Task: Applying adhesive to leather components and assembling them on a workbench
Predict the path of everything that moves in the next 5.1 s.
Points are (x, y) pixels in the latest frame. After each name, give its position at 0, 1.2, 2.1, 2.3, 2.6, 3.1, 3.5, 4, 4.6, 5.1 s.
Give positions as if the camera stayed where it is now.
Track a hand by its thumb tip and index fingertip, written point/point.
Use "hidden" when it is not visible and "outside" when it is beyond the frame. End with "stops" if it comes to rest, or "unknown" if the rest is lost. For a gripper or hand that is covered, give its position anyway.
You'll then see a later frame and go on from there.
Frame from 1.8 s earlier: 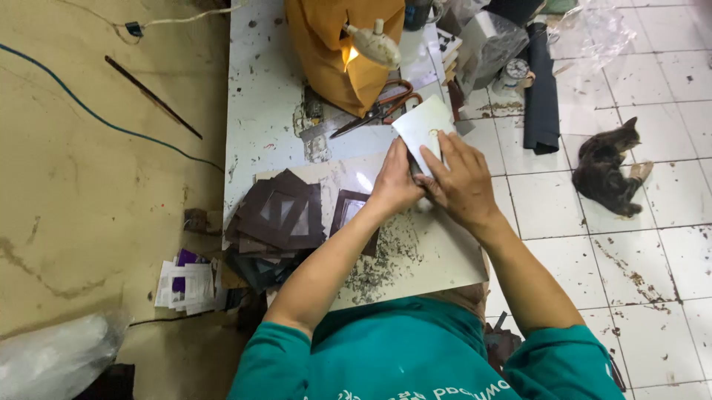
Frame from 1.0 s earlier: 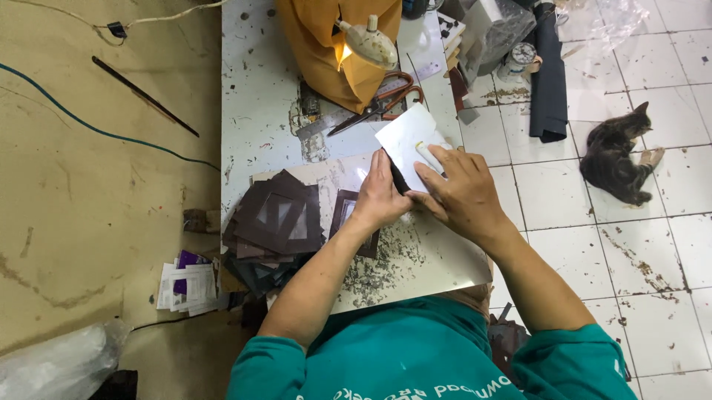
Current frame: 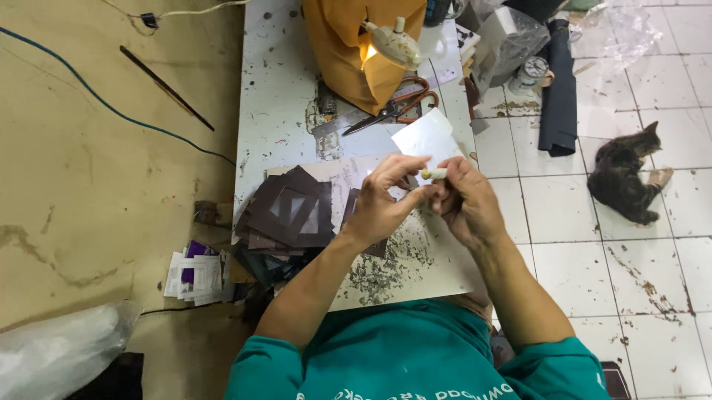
square white glue container: (427, 189) (434, 167) (427, 160) stops
white square glue-stained lid: (428, 142) (511, 124) (414, 111) stops
small white glue applicator: (436, 173) (406, 180) (375, 168) (373, 168) (385, 181) (383, 189) (391, 190) stops
left hand: (435, 190)/(430, 159) (446, 198)/(415, 151) (387, 165)/(389, 157) (382, 170)/(385, 158) (394, 187)/(399, 177) (395, 190)/(400, 189) (397, 197)/(400, 196) (396, 199)/(402, 197) (399, 200)/(403, 191) (397, 195)/(396, 186)
right hand: (453, 164)/(441, 168) (569, 129)/(554, 126) (453, 87)/(452, 95) (477, 77)/(462, 79) (396, 192)/(405, 157) (390, 179)/(391, 176) (409, 170)/(400, 178) (399, 182)/(399, 185) (404, 190)/(408, 188) (406, 192)/(403, 186)

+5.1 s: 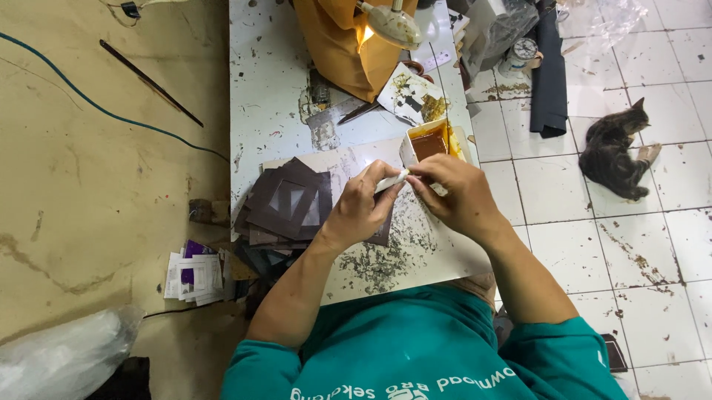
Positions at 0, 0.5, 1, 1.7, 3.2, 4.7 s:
left hand: (400, 182)/(398, 173) (399, 178)/(394, 176) (401, 179)/(392, 177) (401, 177)/(401, 160) stops
right hand: (410, 178)/(407, 172) (411, 172)/(406, 166) (411, 176)/(407, 170) (418, 176)/(416, 174) (402, 195)/(395, 197) (402, 167)/(403, 160)

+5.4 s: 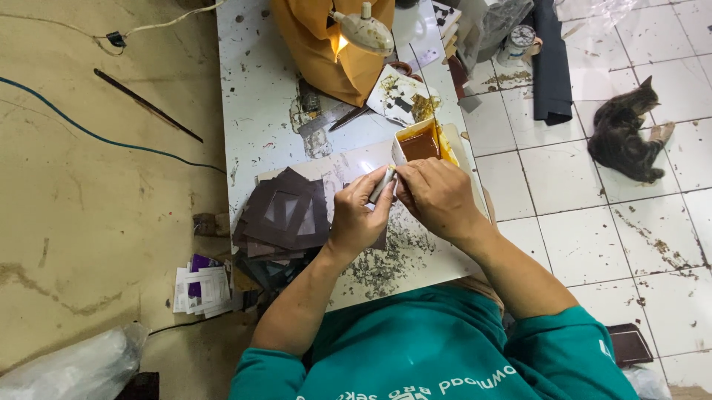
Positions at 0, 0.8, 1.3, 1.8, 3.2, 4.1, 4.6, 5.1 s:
small white glue applicator: (383, 183) (384, 173) (389, 174) (394, 176) (392, 180) (392, 183) (393, 182) (372, 165)
left hand: (389, 183)/(392, 165) (389, 176)/(393, 164) (392, 177)/(399, 168) (395, 182)/(406, 179) (392, 184)/(394, 167) (396, 187)/(396, 169) (398, 188)/(400, 171) (375, 174)/(372, 155)
right hand: (398, 174)/(400, 171) (412, 168)/(420, 179) (400, 172)/(399, 168) (412, 165)/(412, 167) (413, 176)/(416, 176) (415, 168)/(415, 167) (442, 158)/(434, 157) (477, 134)/(477, 140)

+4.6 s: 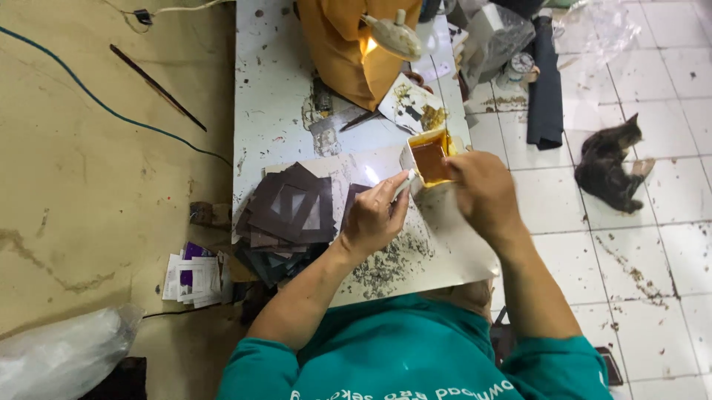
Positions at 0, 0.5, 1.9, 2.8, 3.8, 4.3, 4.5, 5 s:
square white glue container: (431, 160) (431, 160) (427, 146) (449, 139) stops
small white glue applicator: (404, 183) (384, 166) (426, 153) (484, 125) (458, 137) (474, 142) (515, 136) (412, 188)
brown leather frame with clear window: (356, 198) (356, 198) (369, 216) (374, 199) (380, 222) stops
left hand: (408, 190)/(411, 173) (386, 175)/(385, 156) (372, 211)/(365, 185) (463, 200)/(414, 133) (375, 207)/(368, 194) (377, 198)/(378, 192) (379, 198)/(374, 192) (381, 209)/(377, 191)
right hand: (453, 165)/(445, 163) (484, 146)/(483, 152) (417, 166)/(418, 157) (491, 124)/(492, 118) (456, 132)/(450, 128) (474, 136)/(465, 128) (536, 128)/(513, 113) (422, 185)/(415, 169)

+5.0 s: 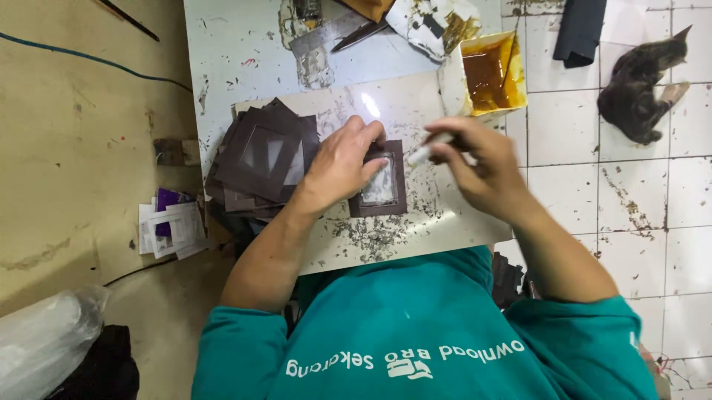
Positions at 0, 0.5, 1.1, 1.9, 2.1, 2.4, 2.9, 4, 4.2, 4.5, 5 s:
small white glue applicator: (425, 151) (403, 140) (407, 164) (404, 151) (402, 152) (406, 159) (408, 161) (405, 170) (404, 191) (404, 177) (405, 183)
right hand: (439, 147)/(432, 126) (404, 135)/(400, 122) (410, 161)/(405, 149) (408, 149)/(404, 136) (406, 153)/(403, 140) (408, 159)/(403, 147) (410, 156)/(406, 144) (410, 169)/(403, 157) (404, 188)/(399, 176) (409, 180)/(403, 167) (409, 176)/(401, 166)

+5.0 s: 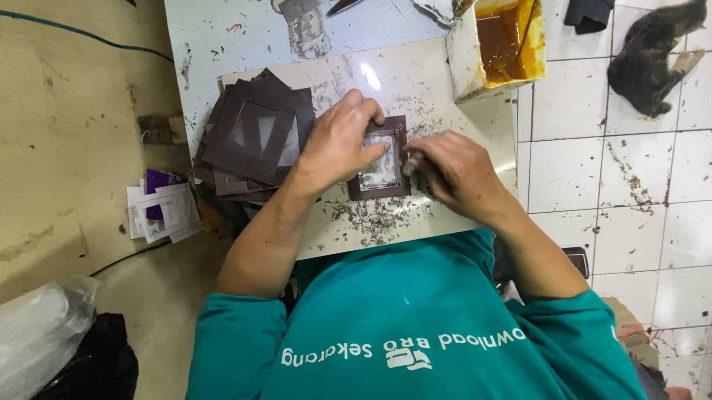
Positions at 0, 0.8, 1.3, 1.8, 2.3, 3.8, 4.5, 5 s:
small white glue applicator: (412, 163) (408, 153) (410, 179) (409, 177) (406, 159) (410, 181) (399, 89) (391, 84)
brown leather frame with clear window: (378, 159) (378, 157) (378, 158) (378, 157) (378, 158) (379, 157) (239, 37) outside
left hand: (380, 148)/(377, 124) (379, 148)/(376, 124) (379, 149)/(376, 124) (384, 146)/(376, 120) (385, 146)/(376, 120) (384, 146)/(377, 118) (193, 19)/(187, 5) outside
right hand: (416, 156)/(408, 144) (414, 154)/(406, 141) (411, 176)/(406, 162) (409, 180)/(407, 167) (408, 156)/(407, 145) (410, 182)/(410, 169) (413, 87)/(411, 79) (402, 85)/(397, 77)

